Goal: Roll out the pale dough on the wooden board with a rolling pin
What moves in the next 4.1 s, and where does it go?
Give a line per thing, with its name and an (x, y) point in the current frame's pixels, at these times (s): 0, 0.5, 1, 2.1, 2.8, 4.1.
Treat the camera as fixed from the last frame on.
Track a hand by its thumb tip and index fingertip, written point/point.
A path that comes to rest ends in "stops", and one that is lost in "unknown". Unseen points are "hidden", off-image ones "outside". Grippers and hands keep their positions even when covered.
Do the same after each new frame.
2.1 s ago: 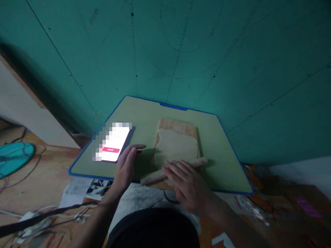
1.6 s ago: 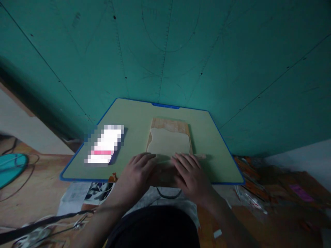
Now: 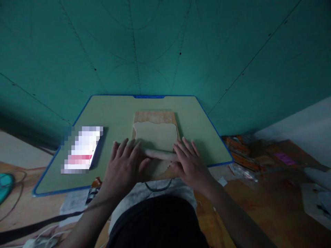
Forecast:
wooden rolling pin: (157, 154) (157, 155) (157, 157) (157, 134) (154, 138) hidden
left hand: (147, 162)/(142, 146) (147, 162)/(141, 146) (150, 167)/(142, 145) (166, 129)/(165, 126) (168, 133)/(161, 129) unknown
right hand: (172, 164)/(171, 147) (169, 164)/(170, 144) (166, 163)/(170, 142) (175, 144)/(186, 128) (178, 145)/(181, 134) (180, 143)/(180, 137)

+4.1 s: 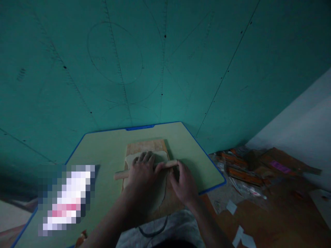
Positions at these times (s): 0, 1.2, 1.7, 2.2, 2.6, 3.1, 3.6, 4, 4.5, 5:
wooden rolling pin: hidden (148, 170) (146, 158) (146, 156) (148, 163) (148, 160) stops
right hand: (172, 171)/(172, 164) (172, 173)/(175, 157) (173, 173)/(173, 161) (170, 175)/(170, 169) (172, 174)/(166, 168) (172, 176)/(164, 170) (168, 171)/(164, 162) (170, 175)/(165, 167) (170, 181)/(166, 172) (167, 179)/(164, 169)

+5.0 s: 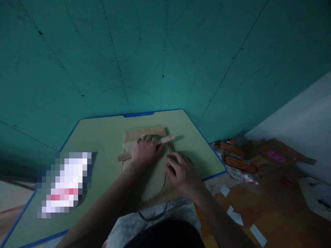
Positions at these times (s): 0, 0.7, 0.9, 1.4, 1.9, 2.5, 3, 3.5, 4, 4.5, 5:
wooden rolling pin: (147, 147) (150, 152) (152, 161) (151, 160) (151, 156) (151, 154) (149, 158) (150, 162) (150, 163) (152, 157) (150, 141)
left hand: (162, 143)/(156, 143) (166, 155)/(164, 145) (167, 177)/(169, 159) (143, 167)/(138, 154) (145, 157)/(135, 143) (142, 152)/(137, 143) (128, 175)/(125, 161) (130, 179)/(129, 164) (132, 180)/(127, 162) (134, 177)/(128, 162) (137, 176)/(126, 162)
right hand: (168, 167)/(165, 157) (179, 167)/(175, 158) (188, 164)/(184, 154) (175, 161)/(165, 148) (171, 158)/(164, 143) (159, 150)/(159, 138) (160, 153)/(160, 139) (164, 156)/(162, 141) (166, 156)/(163, 146) (148, 165)/(147, 147) (143, 137)/(143, 135)

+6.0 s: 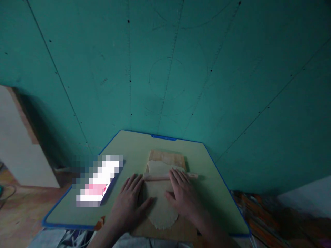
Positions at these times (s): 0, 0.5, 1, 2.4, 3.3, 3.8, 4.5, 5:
wooden rolling pin: (171, 176) (170, 165) (171, 164) (186, 166) (185, 166) (188, 166) (189, 166) (169, 170)
left hand: (151, 197)/(145, 178) (149, 196)/(144, 178) (148, 195)/(144, 178) (150, 164)/(152, 161) (146, 165)/(147, 161) (148, 164)/(150, 161) (150, 165)/(151, 158) (148, 160)/(149, 160)
right hand: (166, 189)/(167, 171) (164, 168)/(165, 158) (161, 162)/(163, 154) (184, 172)/(184, 172) (181, 170)/(183, 168) (183, 170)/(185, 167) (183, 169)/(185, 167) (167, 171)/(168, 170)

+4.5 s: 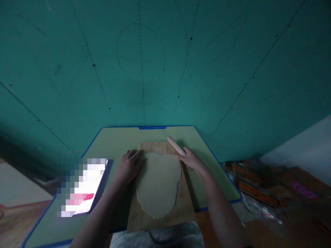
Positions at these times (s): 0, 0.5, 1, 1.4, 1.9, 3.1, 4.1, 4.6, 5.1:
wooden rolling pin: (182, 152) (162, 160) (167, 152) (163, 158) (164, 155) (162, 157) (162, 157) (159, 163) (161, 163)
left hand: (141, 159)/(142, 152) (139, 155)/(141, 154) (139, 155)/(141, 154) (140, 155)/(141, 154) (140, 155)/(140, 153) (140, 154)/(140, 152) (142, 154)/(140, 152) (136, 157)/(141, 152) (129, 147)/(134, 148)
right hand: (176, 155)/(178, 153) (159, 162)/(161, 160) (161, 149)/(161, 143) (160, 162)/(152, 149) (156, 154)/(153, 146) (153, 158)/(156, 144) (157, 154)/(159, 145) (154, 168)/(150, 153) (157, 170)/(154, 161)

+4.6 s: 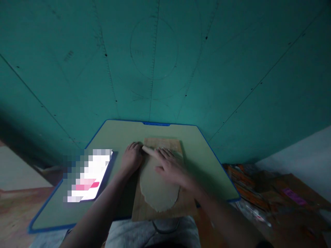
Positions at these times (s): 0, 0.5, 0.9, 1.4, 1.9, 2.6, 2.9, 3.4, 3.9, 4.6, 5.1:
wooden rolling pin: (161, 159) (163, 159) (167, 183) (160, 176) (162, 167) (162, 180) (160, 169) (160, 172) (161, 168) (161, 167) (158, 168)
left hand: (139, 151)/(144, 147) (133, 141)/(138, 142) (132, 140)/(137, 143) (131, 141)/(135, 143) (128, 141)/(132, 142) (131, 141)/(135, 144) (131, 141)/(135, 144) (131, 140)/(132, 149) (128, 137)/(127, 149) stops
right hand: (156, 163)/(154, 148) (160, 165)/(157, 157) (159, 190)/(154, 181) (140, 184)/(140, 168) (144, 165)/(144, 155) (142, 183)/(141, 162) (146, 170)/(147, 154) (143, 174)/(143, 155) (146, 179)/(139, 161) (151, 172)/(145, 155) (151, 170)/(146, 158)

